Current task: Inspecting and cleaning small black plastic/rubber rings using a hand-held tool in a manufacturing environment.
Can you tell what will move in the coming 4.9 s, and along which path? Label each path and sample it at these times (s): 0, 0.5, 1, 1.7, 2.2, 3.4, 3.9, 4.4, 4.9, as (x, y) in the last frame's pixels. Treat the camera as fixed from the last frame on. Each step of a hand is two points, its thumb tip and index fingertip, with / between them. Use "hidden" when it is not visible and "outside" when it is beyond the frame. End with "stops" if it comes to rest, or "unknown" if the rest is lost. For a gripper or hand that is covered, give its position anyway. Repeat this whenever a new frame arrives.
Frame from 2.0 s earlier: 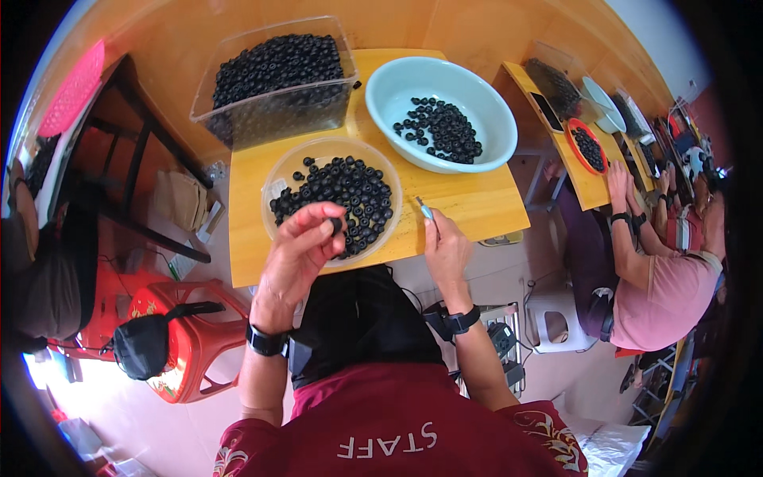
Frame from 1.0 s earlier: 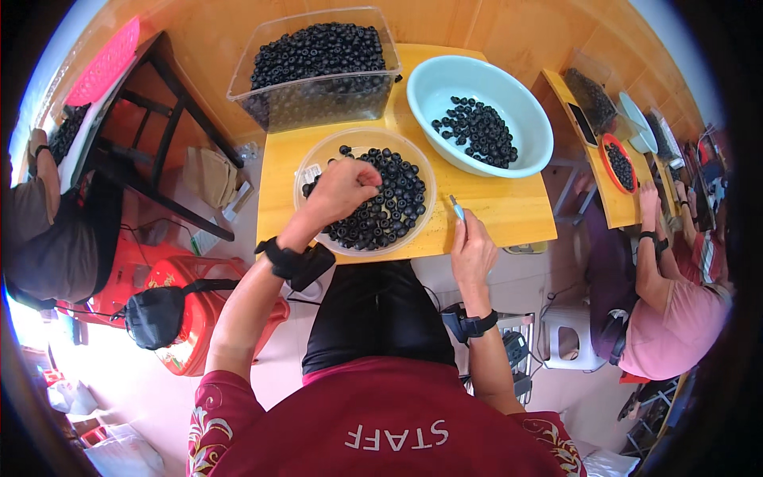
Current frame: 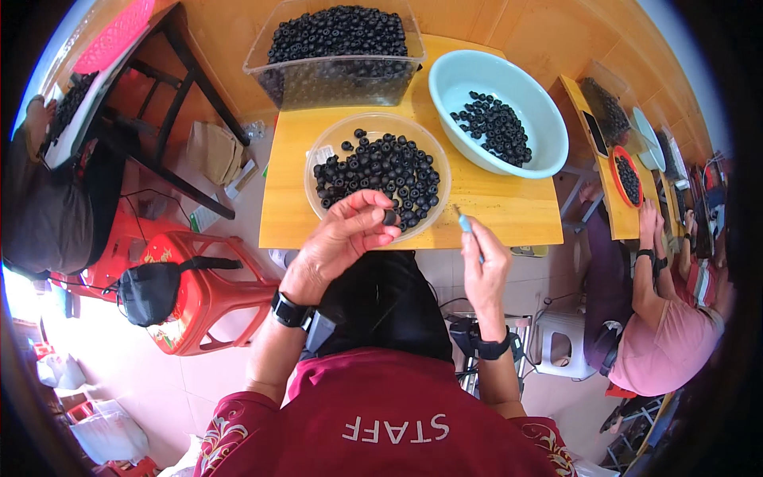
small blue-handled knife: (466, 225) (410, 252) (409, 250) (442, 222) (415, 230) hidden (411, 239) (425, 217) (439, 194)
small black ring: (390, 217) (393, 234) (390, 236) (377, 241) hidden hidden hidden hidden hidden
left hand: (376, 210)/(385, 201) (379, 229)/(388, 219) (378, 233)/(387, 224) (360, 238)/(374, 224) (391, 199)/(386, 188) (452, 445)/(574, 243) unknown
right hand: (466, 235)/(464, 220) (416, 261)/(415, 238) (415, 259)/(413, 231) (446, 232)/(446, 214) (424, 238)/(425, 221) (418, 243)/(419, 224) (408, 241)/(414, 222) (428, 231)/(430, 202) (452, 220)/(453, 192)

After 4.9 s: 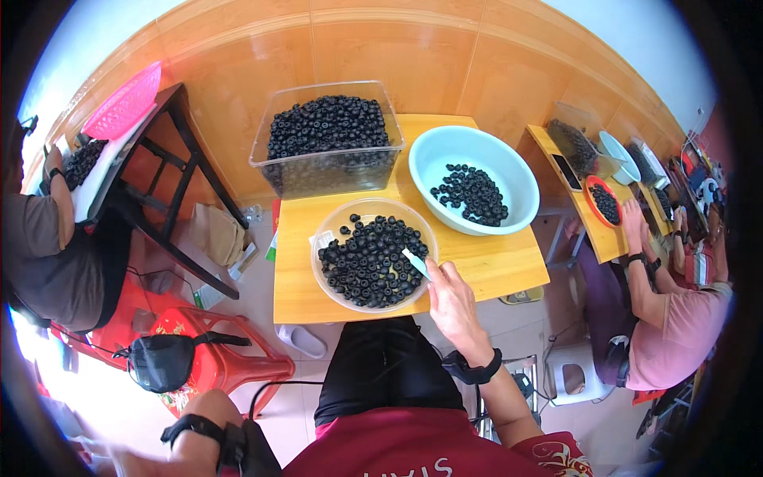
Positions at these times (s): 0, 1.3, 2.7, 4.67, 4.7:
small blue-handled knife: (418, 264) (408, 263) (402, 258) (438, 266) (439, 266)
right hand: (433, 284)/(431, 260) (424, 282)/(415, 261) (406, 275)/(404, 252) (435, 281)/(437, 264) (435, 280)/(438, 263)

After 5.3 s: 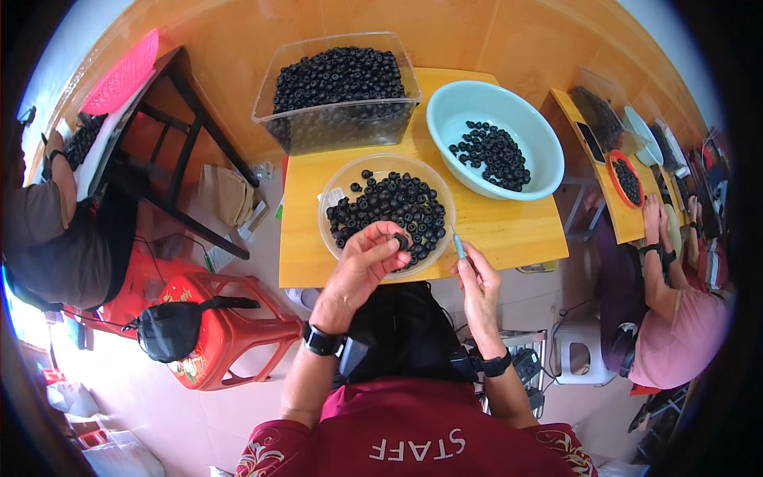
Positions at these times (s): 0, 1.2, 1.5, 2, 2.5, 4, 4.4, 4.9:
small blue-handled knife: (459, 247) (423, 286) (424, 285) (460, 246) (437, 261) (420, 264) (421, 263) (432, 273)
small black ring: (401, 242) (403, 270) (403, 273) (403, 293) (399, 275) hidden hidden hidden
small black ring: hidden hidden hidden hidden hidden hidden (386, 254) (391, 268)
left hand: (395, 240)/(398, 229) (392, 272)/(398, 259) (392, 272)/(398, 261) (391, 289)/(397, 277) (391, 284)/(393, 266) (391, 266)/(387, 253) (379, 252)/(386, 245) (380, 267)/(387, 256)
right hand: (461, 263)/(460, 243) (436, 298)/(428, 274) (436, 298)/(429, 273) (466, 258)/(464, 238) (447, 276)/(443, 256) (429, 277)/(428, 259) (430, 276)/(428, 260) (438, 285)/(434, 264)

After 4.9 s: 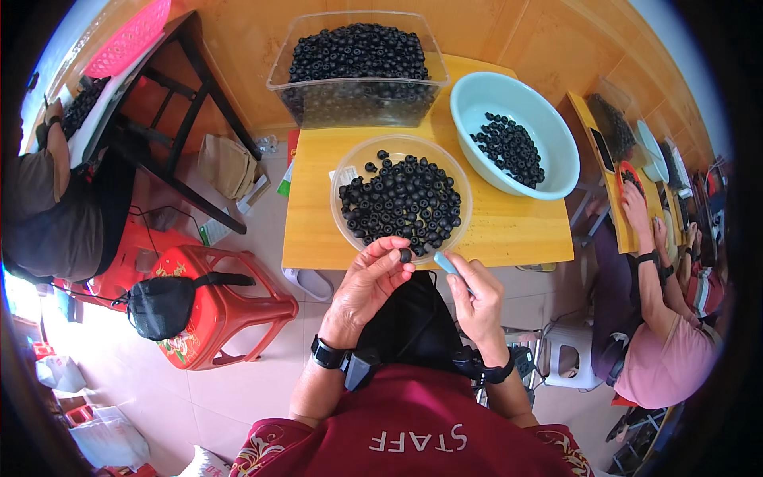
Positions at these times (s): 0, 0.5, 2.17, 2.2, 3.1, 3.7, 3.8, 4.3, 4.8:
small blue-handled knife: (446, 264) (425, 275) (459, 252) (460, 251) (481, 257) (479, 259) (483, 258) (469, 241) (443, 259)
small black ring: hidden hidden hidden hidden (452, 218) (453, 227) (453, 229) (393, 238) (405, 260)
left hand: (394, 253)/(402, 242) (394, 254)/(403, 246) (489, 151)/(487, 141) (507, 135)/(504, 124) (451, 223)/(454, 211) (457, 234)/(453, 220) (457, 237)/(455, 224) (388, 235)/(397, 224) (394, 261)/(403, 247)
right hand: (451, 276)/(449, 254) (438, 286)/(433, 262) (468, 266)/(471, 249) (469, 266)/(472, 249) (485, 271)/(491, 255) (484, 272)/(488, 254) (486, 271)/(492, 254) (473, 253)/(475, 233) (449, 272)/(449, 249)

